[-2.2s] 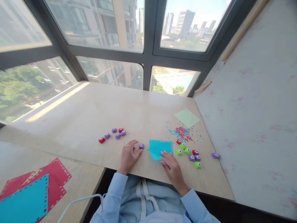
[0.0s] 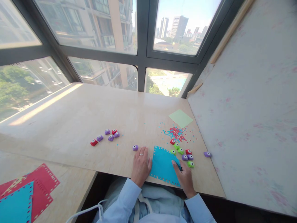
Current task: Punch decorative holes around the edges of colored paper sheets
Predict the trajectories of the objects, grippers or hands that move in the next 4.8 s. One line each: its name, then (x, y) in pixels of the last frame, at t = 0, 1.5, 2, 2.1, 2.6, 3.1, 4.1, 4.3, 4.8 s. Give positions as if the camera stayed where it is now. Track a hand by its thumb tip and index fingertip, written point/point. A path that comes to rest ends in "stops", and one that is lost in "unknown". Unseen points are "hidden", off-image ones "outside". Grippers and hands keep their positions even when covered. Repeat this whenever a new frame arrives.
blue paper sheet with punched edges: (165, 165) (166, 165) (166, 164) (166, 164) (165, 165) (165, 164) (156, 158) (152, 156) (152, 156)
left hand: (149, 157)/(149, 148) (164, 131)/(161, 128) (177, 128)/(174, 124) (176, 129)/(174, 125) (173, 130)/(169, 127) (176, 130)/(172, 126) (135, 150)/(136, 145) (134, 151)/(137, 146) (137, 151)/(137, 148)
right hand: (173, 162)/(172, 161) (174, 160)/(170, 160) (174, 159)/(170, 158) (174, 160)/(170, 158) (174, 160)/(170, 158) (174, 159)/(170, 159) (163, 151)/(163, 156) (158, 149)/(160, 154) (158, 149)/(158, 152)

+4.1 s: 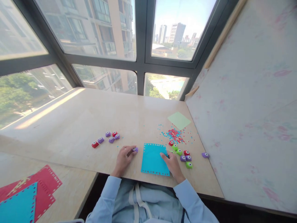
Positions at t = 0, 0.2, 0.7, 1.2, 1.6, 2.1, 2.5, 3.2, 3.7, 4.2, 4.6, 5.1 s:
purple craft punch: (135, 150) (135, 151) (134, 151) (132, 155) (133, 156) (135, 156) (135, 157) stops
left hand: (135, 151)/(136, 146) (134, 152)/(136, 148) (136, 152)/(136, 149) (140, 154)/(133, 154) (131, 158)/(137, 153) (135, 158)/(137, 154) (135, 157)/(138, 153) (136, 158)/(138, 152) (134, 158)/(137, 154) stops
right hand: (161, 152)/(162, 157) (157, 150)/(159, 155) (156, 150)/(157, 154) (157, 152)/(157, 154) (157, 153)/(156, 155) (158, 154)/(158, 155) (157, 153)/(159, 153) (158, 153)/(159, 153) (157, 153)/(158, 151) (157, 154)/(157, 153) stops

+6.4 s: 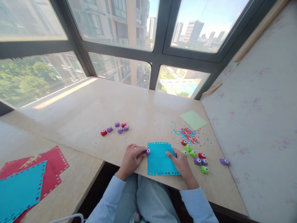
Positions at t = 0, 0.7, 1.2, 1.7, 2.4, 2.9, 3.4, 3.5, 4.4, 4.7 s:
left hand: (146, 153)/(148, 150) (148, 156)/(149, 153) (146, 153)/(149, 149) (146, 152)/(148, 148) (146, 152)/(147, 148) (146, 153)/(147, 149) (145, 150)/(143, 143) (144, 149)/(143, 143) (149, 155)/(147, 147) (147, 159)/(148, 149)
right hand: (167, 151)/(166, 151) (168, 149)/(167, 151) (167, 150)/(167, 153) (167, 149)/(167, 155) (167, 150)/(167, 153) (167, 150)/(167, 152) (171, 152)/(170, 149) (173, 153)/(172, 147) (163, 168)/(160, 159) (162, 169)/(160, 159)

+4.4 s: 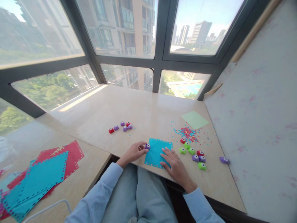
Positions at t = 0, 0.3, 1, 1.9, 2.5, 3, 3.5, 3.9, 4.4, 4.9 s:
left hand: (148, 150)/(148, 144) (147, 153)/(148, 146) (143, 149)/(145, 146) (143, 145)/(142, 143) (151, 146)/(141, 149) (150, 145)/(140, 144) (150, 144)/(141, 145) (150, 145)/(142, 145) (150, 147)/(143, 147) (151, 147)/(144, 148)
right hand: (162, 163)/(159, 155) (160, 163)/(159, 155) (161, 165)/(160, 153) (164, 162)/(162, 151) (171, 156)/(168, 156) (172, 155)/(169, 156) stops

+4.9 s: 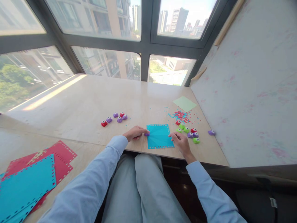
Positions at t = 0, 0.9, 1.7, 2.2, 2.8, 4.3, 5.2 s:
purple craft punch: (147, 134) (147, 134) (147, 134) (147, 134) (147, 133) (145, 129) (141, 127)
left hand: (151, 132)/(143, 135) (151, 135)/(144, 133) (146, 136)/(145, 132) (146, 136)/(145, 132) (149, 136)/(144, 130) (148, 127)/(143, 128) unknown

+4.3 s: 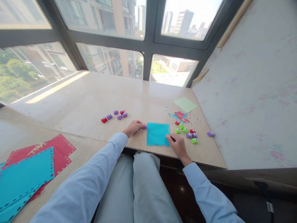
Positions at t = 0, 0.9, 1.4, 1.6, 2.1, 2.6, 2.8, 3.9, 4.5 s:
purple craft punch: (144, 127) (140, 125) (139, 124) (139, 124) (137, 123) (144, 130) (150, 134) (171, 134) (174, 133)
right hand: (167, 135)/(167, 140) (167, 135)/(166, 139) (169, 134)/(167, 136) (166, 136)/(164, 135) (166, 137)/(164, 135) (166, 138)/(163, 136) (163, 142)/(160, 138) (167, 136)/(169, 129) (174, 132)/(173, 130)

